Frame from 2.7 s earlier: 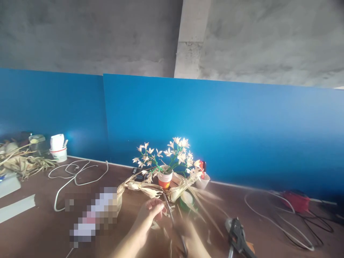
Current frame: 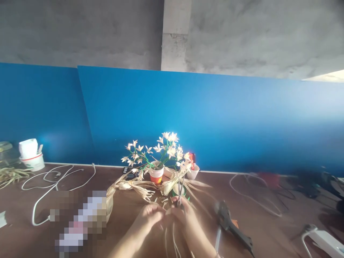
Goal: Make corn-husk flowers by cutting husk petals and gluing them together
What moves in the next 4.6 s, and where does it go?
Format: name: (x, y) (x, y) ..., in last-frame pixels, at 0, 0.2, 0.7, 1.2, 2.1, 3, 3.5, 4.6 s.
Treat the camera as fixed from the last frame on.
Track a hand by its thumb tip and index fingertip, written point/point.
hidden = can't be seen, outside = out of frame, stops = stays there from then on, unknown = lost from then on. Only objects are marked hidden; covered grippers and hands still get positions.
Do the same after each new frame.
scissors: (180, 197) (179, 198) (176, 199) (176, 198) (166, 208) (165, 211) (173, 201) (167, 206)
small corn-husk petal piece: (165, 210) (166, 210) (165, 206) (165, 208) (162, 204) (160, 205) (163, 209) (162, 202)
left hand: (167, 210)/(167, 217) (166, 208)/(165, 215) (169, 212)/(166, 221) (169, 209)/(164, 214) (165, 206)/(162, 211) (162, 205)/(160, 210) (169, 216)/(164, 217) (163, 203)/(162, 208)
right hand: (173, 208)/(173, 203) (172, 209)/(172, 203) (169, 212)/(170, 206) (169, 212)/(171, 204) (160, 228)/(154, 220) (159, 223)/(161, 229) (165, 211)/(168, 210) (159, 222)/(156, 222)

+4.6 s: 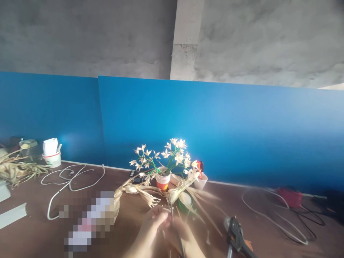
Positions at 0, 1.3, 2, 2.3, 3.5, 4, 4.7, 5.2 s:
scissors: (173, 215) (176, 214) (181, 210) (186, 209) (182, 208) (180, 210) (178, 209) (178, 208)
small corn-husk petal piece: (168, 210) (168, 214) (171, 218) (160, 215) hidden hidden (156, 211) (156, 211)
left hand: (169, 212)/(168, 217) (169, 214)/(168, 215) (170, 219)/(173, 224) (158, 217)/(158, 223) (158, 208)/(163, 212) (156, 228)/(164, 229) (151, 214)/(154, 217) (149, 191)/(144, 194)
right hand: (164, 231)/(161, 231) (167, 224)/(170, 227) (173, 222)/(174, 218) (178, 215)/(179, 214) (184, 223)/(179, 214) (184, 224)/(177, 214) (183, 222)/(177, 220) (185, 224)/(177, 219)

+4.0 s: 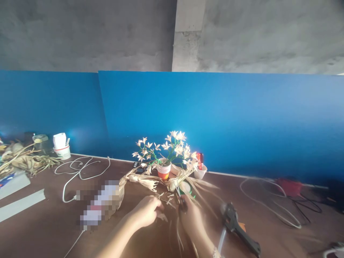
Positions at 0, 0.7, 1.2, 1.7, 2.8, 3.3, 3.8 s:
scissors: (180, 196) (178, 196) (178, 195) (178, 194) (191, 198) (188, 197) (185, 191)
left hand: (157, 211)/(165, 213) (153, 200)/(156, 202) (151, 180)/(147, 182) (146, 181)/(148, 179) unknown
right hand: (183, 208)/(177, 200) (183, 207)/(177, 205) (184, 208)/(177, 204) (183, 206)/(176, 204) (186, 206)/(185, 196) (180, 205)/(182, 193) (180, 203)/(180, 194)

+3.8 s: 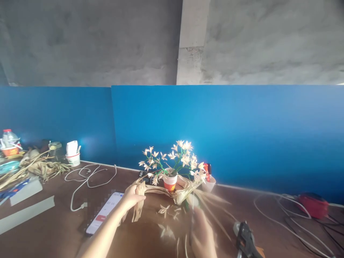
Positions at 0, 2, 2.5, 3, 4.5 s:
scissors: (193, 205) (141, 194) (143, 192) (145, 190) (182, 202)
long dried corn-husk bundle: (141, 191) (131, 199) (132, 199) (134, 194) (134, 194)
short corn-husk leaf: hidden hidden hidden (133, 170) (164, 207)
left hand: (145, 197)/(145, 189) (144, 175)/(140, 181) (142, 179)/(138, 182) (136, 169)/(138, 169) (163, 198)/(161, 197)
right hand: (188, 218)/(188, 208) (145, 195)/(142, 192) unknown

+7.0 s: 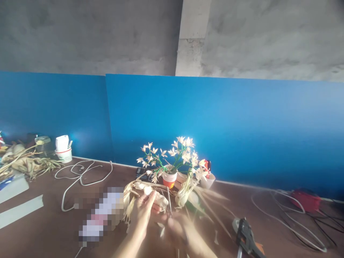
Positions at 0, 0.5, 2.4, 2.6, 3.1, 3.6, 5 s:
scissors: (170, 206) (171, 208) (173, 220) (173, 220) (173, 220) hidden (172, 216)
right hand: (168, 219)/(162, 228) (167, 216)/(167, 231) (175, 237)/(171, 234) (176, 232)/(170, 224) (172, 241)/(172, 241) unknown

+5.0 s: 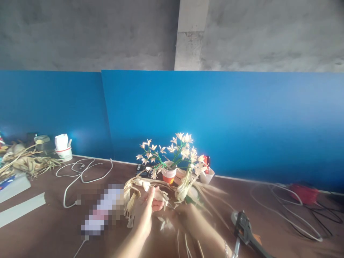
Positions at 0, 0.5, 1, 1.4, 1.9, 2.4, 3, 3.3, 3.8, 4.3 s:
scissors: (172, 210) (173, 209) (180, 208) (178, 210) (175, 213) (175, 212) (179, 198) (181, 200) (183, 196) (171, 212)
short corn-husk leaf: (158, 194) (158, 194) (158, 196) (158, 197) (160, 198) (160, 198) (163, 199) (166, 202) (164, 197) (158, 192)
left hand: (156, 185)/(159, 187) (159, 189)/(158, 193) (157, 189)/(156, 189) (160, 190)/(159, 193) (162, 192)/(162, 198) (162, 192)/(161, 197) (163, 191)/(160, 193) (175, 202)/(171, 208) (171, 195)/(168, 201) (161, 188)/(158, 191)
right hand: (171, 221)/(172, 223) (177, 222)/(176, 225) (180, 225)/(185, 232) unknown

